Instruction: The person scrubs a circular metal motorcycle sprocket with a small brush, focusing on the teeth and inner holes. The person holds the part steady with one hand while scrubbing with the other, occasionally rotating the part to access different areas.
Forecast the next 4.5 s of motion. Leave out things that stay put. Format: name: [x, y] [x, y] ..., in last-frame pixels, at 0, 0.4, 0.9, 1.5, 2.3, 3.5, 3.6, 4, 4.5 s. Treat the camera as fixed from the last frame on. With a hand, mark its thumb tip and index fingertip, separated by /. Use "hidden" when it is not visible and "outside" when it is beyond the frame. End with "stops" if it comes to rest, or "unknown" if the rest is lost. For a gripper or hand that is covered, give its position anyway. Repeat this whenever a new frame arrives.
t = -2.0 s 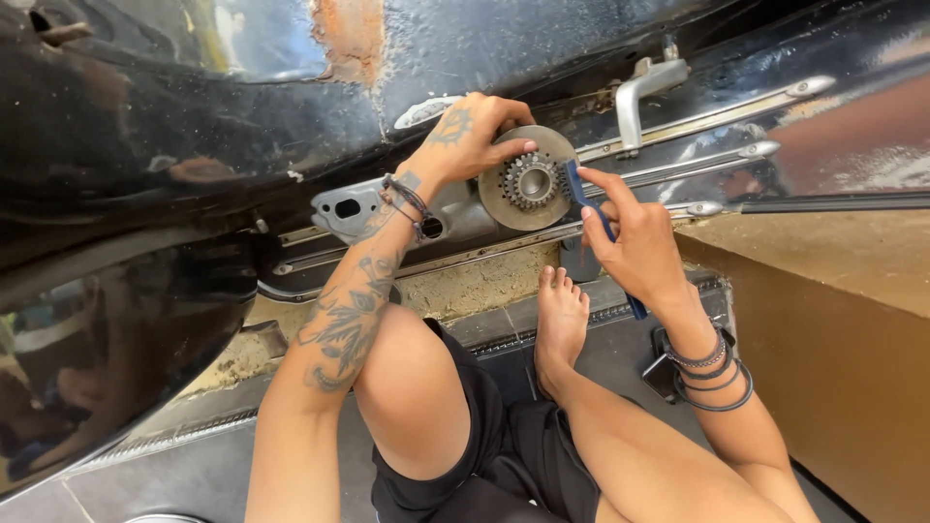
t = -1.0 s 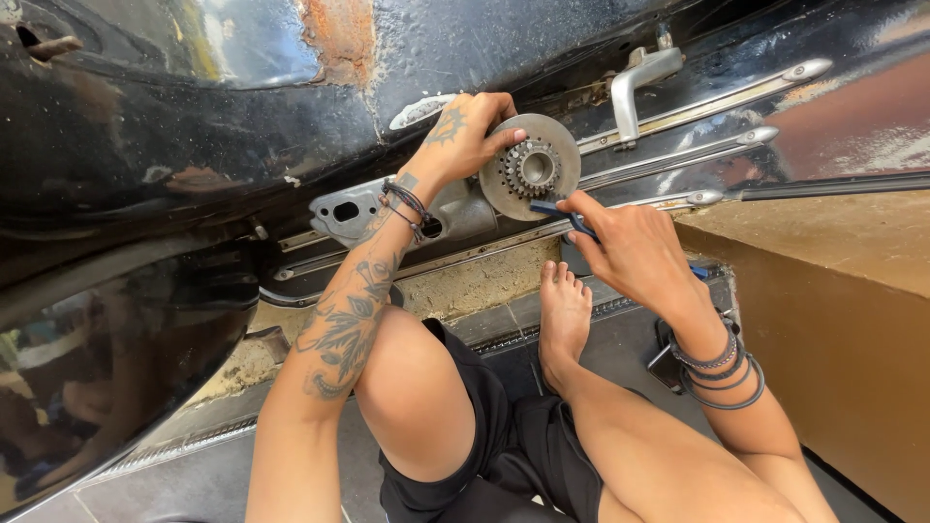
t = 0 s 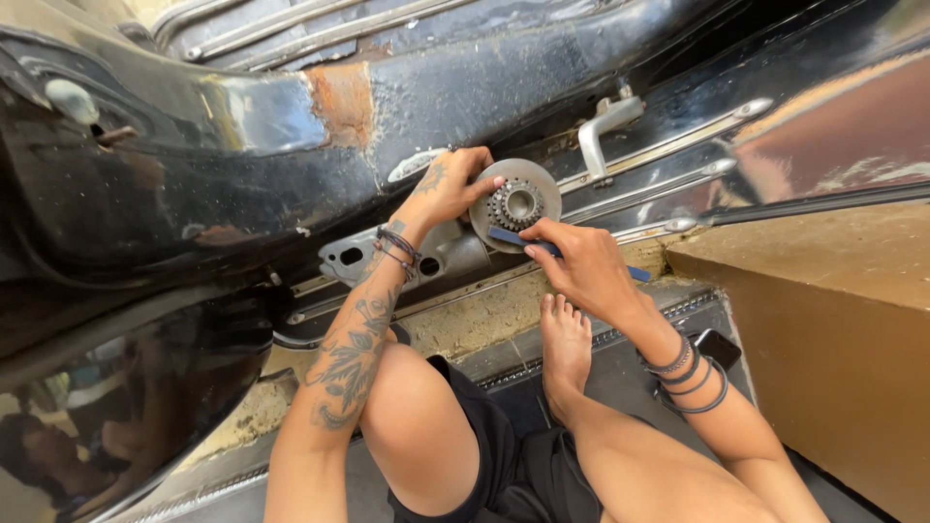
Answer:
small blue brush: [549, 248] [566, 247] [613, 223] [561, 194] [571, 216] [578, 217] [579, 211] [574, 216] [583, 210]
left hand: [500, 176]/[486, 177] [502, 176]/[500, 161] [504, 178]/[500, 161] [503, 175]/[502, 162] [501, 156]/[485, 136] [518, 197]/[499, 154] [520, 200]/[502, 154] [519, 201]/[504, 155] [530, 195]/[513, 152]
right hand: [531, 252]/[527, 243] [550, 251]/[545, 243] [597, 221]/[594, 215] [558, 194]/[551, 169] [565, 219]/[557, 193] [576, 218]/[553, 193] [584, 214]/[564, 186] [580, 219]/[560, 190] [587, 215]/[568, 184]

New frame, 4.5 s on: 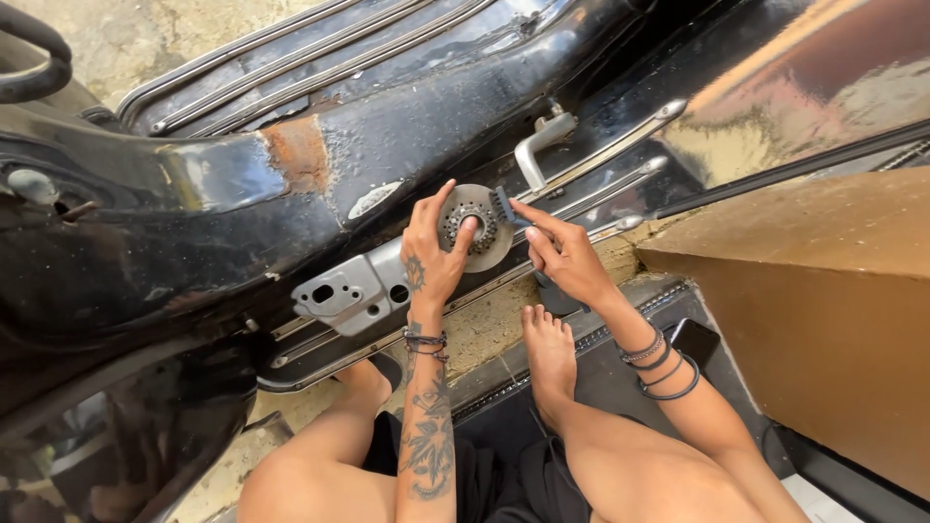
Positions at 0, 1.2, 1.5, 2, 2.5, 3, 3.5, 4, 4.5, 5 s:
small blue brush: [529, 227] [522, 249] [514, 235] [536, 255] [563, 212] [510, 251] [519, 239] [527, 245] [535, 219] [554, 232]
left hand: [474, 220]/[454, 182] [505, 255]/[446, 180] [507, 258]/[449, 180] [506, 257]/[447, 181] [505, 256]/[445, 180] [499, 250]/[446, 178] [501, 249]/[467, 201] [502, 252]/[468, 206] [499, 251]/[466, 205] [496, 249]/[448, 187]
right hand: [533, 231]/[511, 204] [525, 251]/[498, 231] [525, 237]/[500, 216] [543, 237]/[517, 241] [526, 210]/[504, 218] [501, 250]/[467, 224] [522, 237]/[502, 198] [511, 247]/[494, 241] [526, 219]/[510, 201] [542, 230]/[528, 210]

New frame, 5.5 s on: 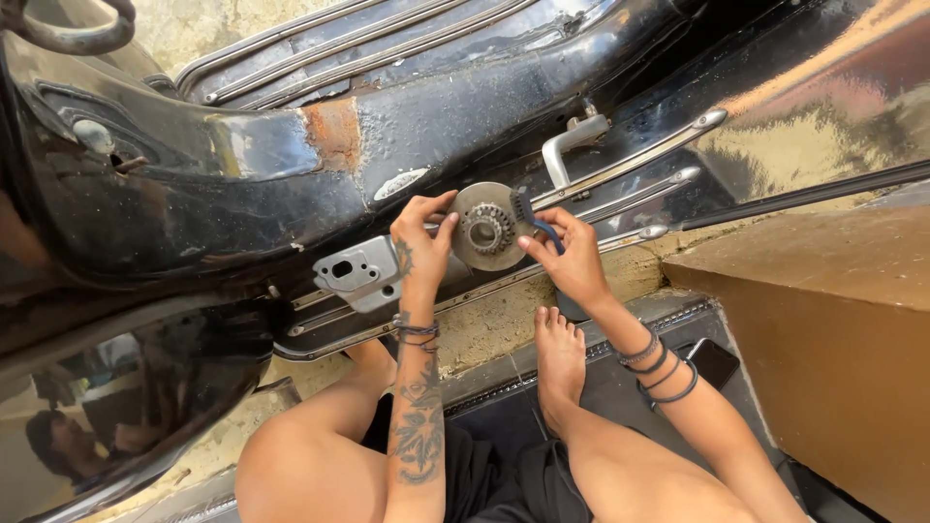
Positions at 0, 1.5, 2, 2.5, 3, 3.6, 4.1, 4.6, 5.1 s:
small blue brush: [552, 237] [587, 184] [592, 233] [597, 218] [592, 215] [575, 251] [586, 225] [597, 212] [577, 237]
left hand: [455, 215]/[453, 192] [460, 196]/[462, 174] [458, 193]/[466, 179] [460, 193]/[467, 179] [457, 192]/[466, 177] [458, 192]/[469, 178] [456, 194]/[468, 178] [458, 196]/[469, 180] [450, 192]/[463, 177]
right hand: [517, 241]/[529, 219] [553, 195]/[552, 188] [541, 239]/[549, 240] [542, 216]/[550, 215] [538, 216]/[547, 212] [525, 257]/[532, 255] [534, 227]/[541, 224] [544, 215]/[552, 212] [517, 244]/[528, 238]

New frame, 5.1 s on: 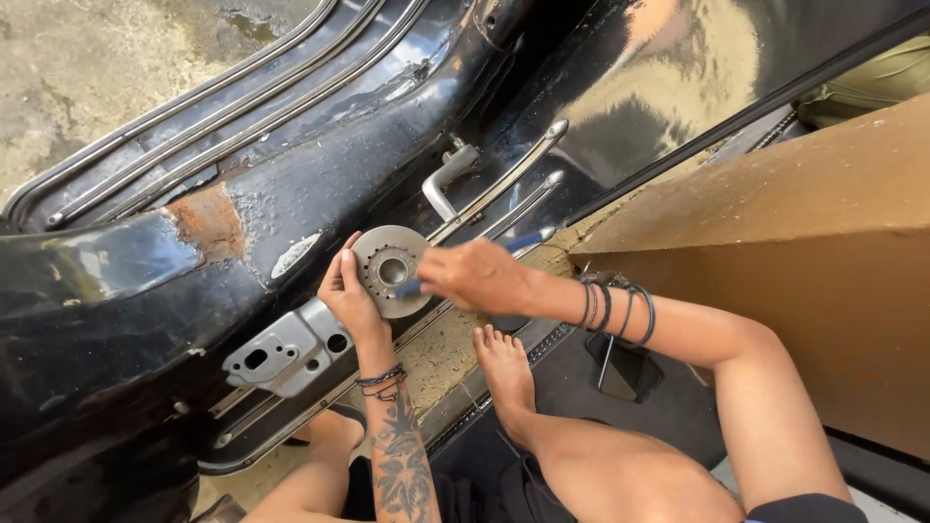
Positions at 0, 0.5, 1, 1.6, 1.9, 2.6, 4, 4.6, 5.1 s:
small blue brush: [474, 263] [471, 257] [465, 227] [435, 232] [446, 280] [485, 239] [490, 252] [483, 270] [491, 249]
left hand: [346, 251]/[355, 233] [347, 253]/[355, 236] [334, 259]/[359, 236] [299, 298]/[361, 235] [295, 300]/[359, 233] [366, 251]/[365, 234] stops
right hand: [421, 285]/[431, 276] [428, 272]/[433, 269] [419, 236]/[427, 226] [389, 243]/[395, 235] [400, 295]/[404, 286] [440, 249]/[443, 240] [443, 259]/[447, 256] [440, 285]/[443, 278] [446, 257]/[447, 253]

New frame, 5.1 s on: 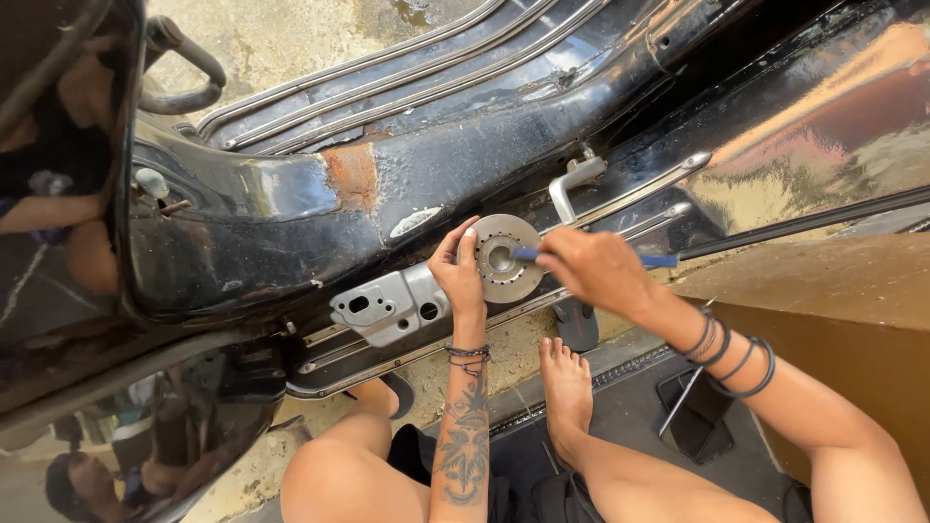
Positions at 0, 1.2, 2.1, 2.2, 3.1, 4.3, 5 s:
small blue brush: [591, 259] [588, 274] [602, 253] [593, 266] [575, 281] [577, 276] [586, 266]
right hand: [545, 256]/[547, 252] [539, 275]/[543, 273] [555, 250]/[557, 241] [545, 262]/[549, 257] [529, 287]/[532, 280] [528, 281]/[534, 274] [540, 263]/[545, 255]

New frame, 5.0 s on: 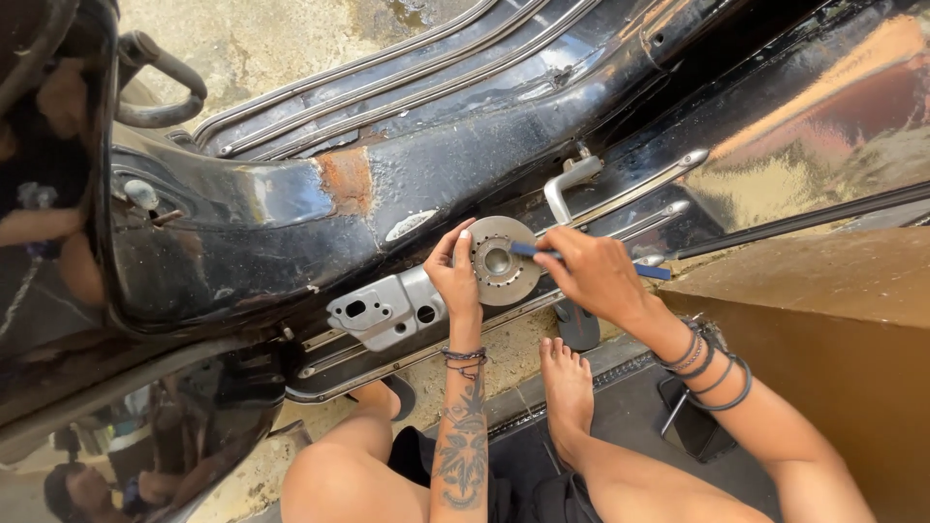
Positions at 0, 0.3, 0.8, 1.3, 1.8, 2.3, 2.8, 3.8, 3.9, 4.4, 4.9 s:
round metal sprocket: [498, 260] [497, 257] [480, 275] [470, 249] [480, 242] [491, 268] [490, 253] [490, 255] [490, 255] [485, 252] [478, 259]
small blue brush: [587, 261] [553, 264] [557, 298] [541, 264] [601, 250] [575, 263] [576, 277] [579, 261] [565, 280] [537, 289] [538, 285]
left hand: [468, 234]/[472, 220] [499, 233]/[488, 223] [480, 240]/[468, 243] [469, 245]/[462, 219] [472, 243]/[469, 199] [483, 264]/[475, 229] [479, 252]/[466, 220] [483, 253]/[471, 219] [483, 254]/[474, 219] [473, 246]/[465, 224] [468, 252]/[457, 234]
right hand: [541, 259]/[545, 251] [535, 259]/[538, 244] [541, 282]/[542, 273] [531, 255]/[548, 248] [555, 251]/[559, 231] [544, 262]/[544, 248] [544, 275]/[543, 262] [547, 255]/[550, 247] [529, 271]/[533, 267] [505, 288]/[506, 277] [509, 282]/[514, 278]

